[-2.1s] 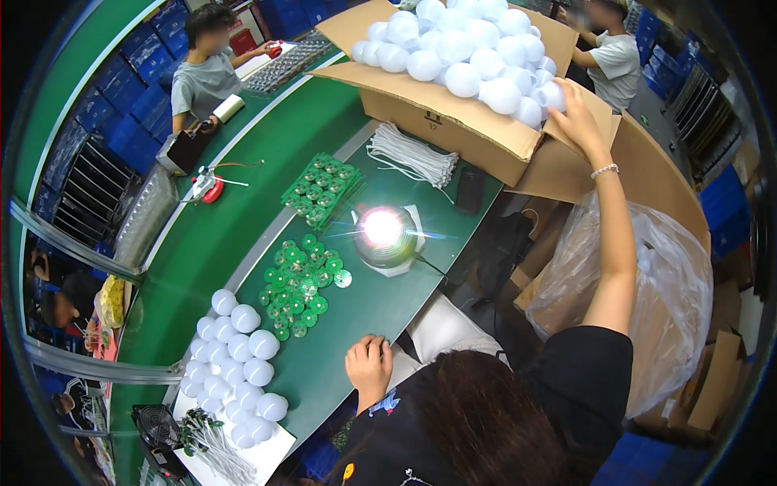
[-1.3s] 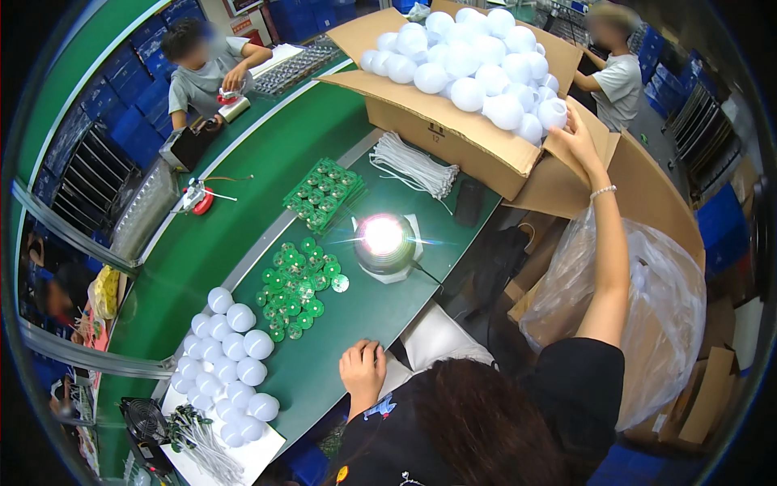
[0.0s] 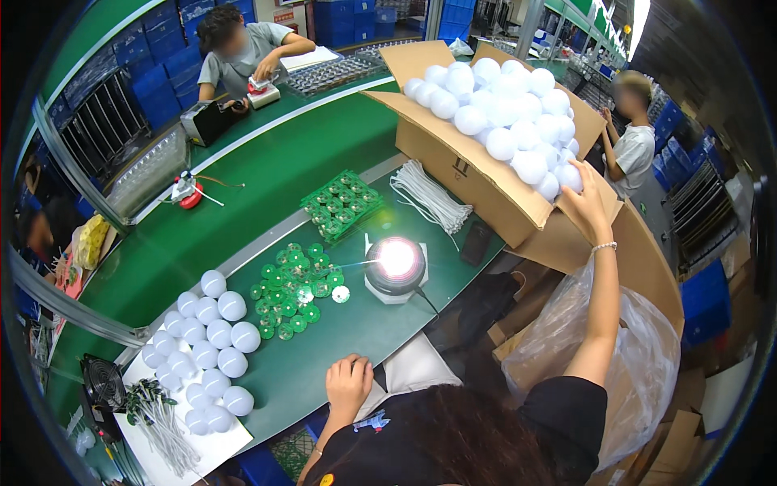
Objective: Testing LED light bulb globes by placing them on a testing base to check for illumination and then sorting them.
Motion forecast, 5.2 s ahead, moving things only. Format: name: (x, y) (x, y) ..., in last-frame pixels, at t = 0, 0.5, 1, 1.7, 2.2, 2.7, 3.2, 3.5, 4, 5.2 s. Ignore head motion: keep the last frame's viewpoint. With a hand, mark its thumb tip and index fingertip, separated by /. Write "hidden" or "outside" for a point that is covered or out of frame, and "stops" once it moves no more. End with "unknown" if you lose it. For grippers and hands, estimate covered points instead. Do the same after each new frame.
large clear plastic bag: (601, 368) (601, 368) (601, 368) (601, 368) (601, 368) (601, 368) (597, 346) (590, 347) stops
left hand: (369, 366)/(365, 361) (367, 365)/(365, 360) (364, 364)/(361, 360) (363, 364)/(360, 360) (360, 364)/(358, 359) (346, 363)/(347, 357) (334, 363)/(336, 357) (329, 363)/(329, 357) (320, 362)/(321, 357) (381, 364)/(375, 349)
right hand: (564, 187)/(571, 160) (572, 178)/(584, 158) (570, 178)/(578, 158) (574, 187)/(580, 168) (608, 217)/(611, 198) (619, 336)/(615, 331) (641, 303)/(651, 289) (607, 342)/(609, 345) (597, 387)/(606, 368) (670, 306)/(647, 289)

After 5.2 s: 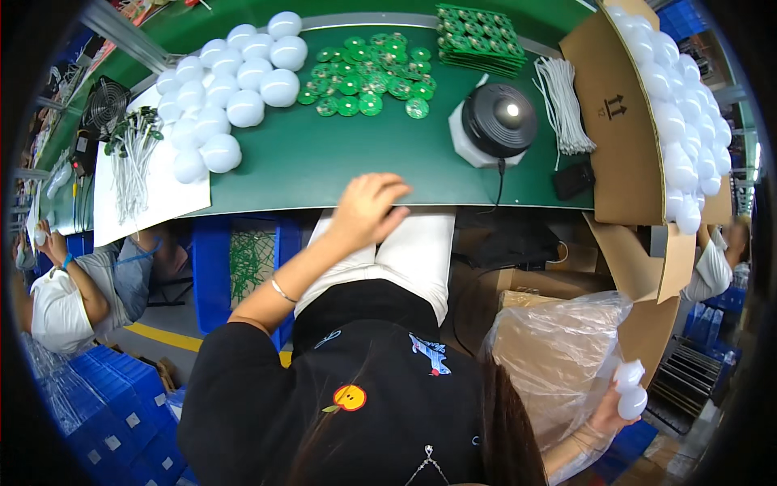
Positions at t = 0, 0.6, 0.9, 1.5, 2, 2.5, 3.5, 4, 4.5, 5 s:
white plastic bulb globe: (629, 375) (509, 254) (386, 158) (409, 143) (400, 143) (393, 144) (387, 149) (403, 150) (441, 144) (451, 145)
white plastic bulb globe: (633, 402) (355, 169) (330, 143) (355, 141) (349, 142) (341, 138) (342, 136) (339, 149) (337, 142) (334, 141)
left hand: (401, 210)/(408, 190) (378, 194)/(334, 140) (333, 148)/(314, 121) (364, 151)/(335, 121) (328, 141)/(343, 119) (304, 130)/(350, 119) (308, 128)/(352, 115) (299, 154)/(341, 121) (283, 140)/(345, 119) (281, 139)/(343, 119)
right hand: (637, 418)/(639, 382) (365, 190)/(381, 141) (362, 173)/(402, 132) (396, 147)/(433, 123) (375, 161)/(426, 119) (367, 170)/(413, 120) (370, 185)/(410, 127) (402, 163)/(437, 132) (472, 153)/(431, 128) (466, 141)/(424, 123)

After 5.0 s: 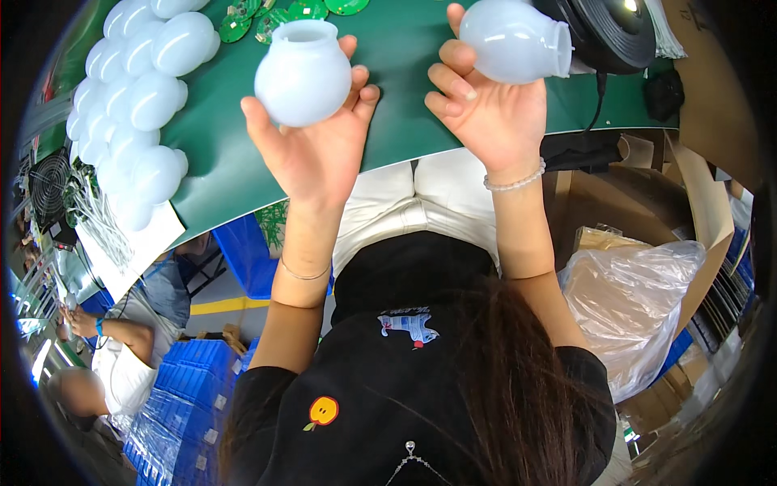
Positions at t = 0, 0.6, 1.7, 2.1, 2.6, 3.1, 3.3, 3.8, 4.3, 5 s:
white plastic bulb globe: (512, 40) (698, 60) (657, 12) (658, 2) (668, 22) (661, 6) (661, 6) (653, 14) (655, 19) (671, 14)
left hand: (215, 116)/(304, 35) (225, 117)/(303, 44) (232, 108)/(306, 43) (240, 105)/(304, 42) (238, 105)/(303, 42) (229, 107)/(300, 40) stops

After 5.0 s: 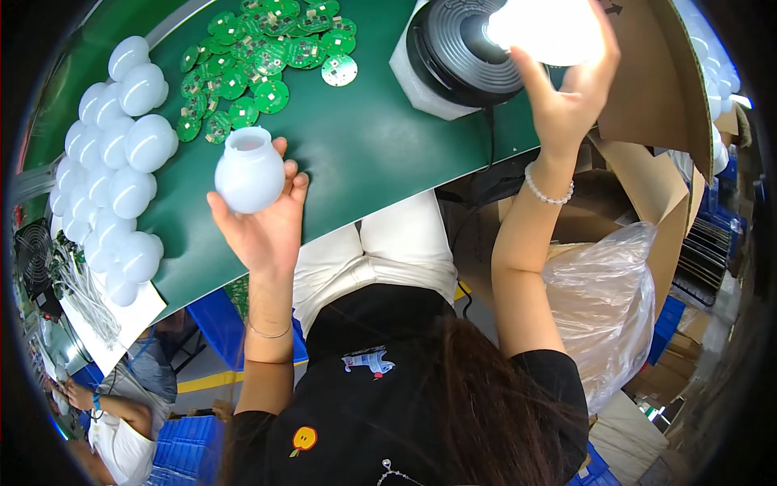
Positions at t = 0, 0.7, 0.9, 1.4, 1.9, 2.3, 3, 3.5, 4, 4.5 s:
white plastic bulb globe: (546, 27) (526, 20) (533, 24) (523, 25) (544, 28) (526, 22) (541, 31) (534, 20) (530, 18) (529, 14)
right hand: (510, 41)/(585, 4) (497, 55)/outside (507, 55)/outside (489, 39)/outside (497, 48)/outside (487, 39)/outside (491, 59)/(555, 6) (485, 29)/outside (512, 18)/outside (488, 29)/outside

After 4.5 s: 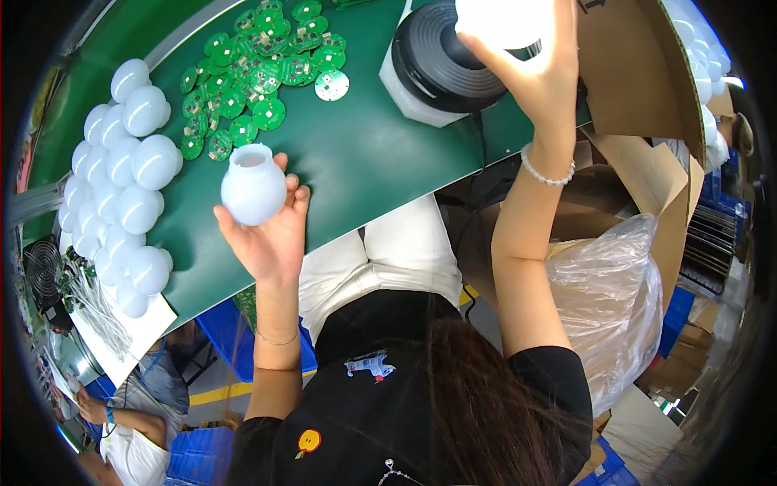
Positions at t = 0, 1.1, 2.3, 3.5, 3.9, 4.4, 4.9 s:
white plastic bulb globe: (504, 17) (515, 18) (496, 34) (159, 67) stops
white plastic bulb globe: (254, 187) (255, 187) (273, 171) (233, 220) (380, 215) (500, 18) (505, 11)
left hand: (203, 214)/(248, 154) (211, 208)/(251, 153) (230, 189)/(270, 139) (206, 242)/(230, 182) (332, 228)/(390, 195) (282, 216)/(266, 199) (284, 212)/(278, 206)
right hand: (469, 35)/outside (472, 50)/outside (454, 42)/(539, 1) (236, 123)/(210, 100) (367, 226)/(337, 225) (472, 41)/outside (477, 46)/outside

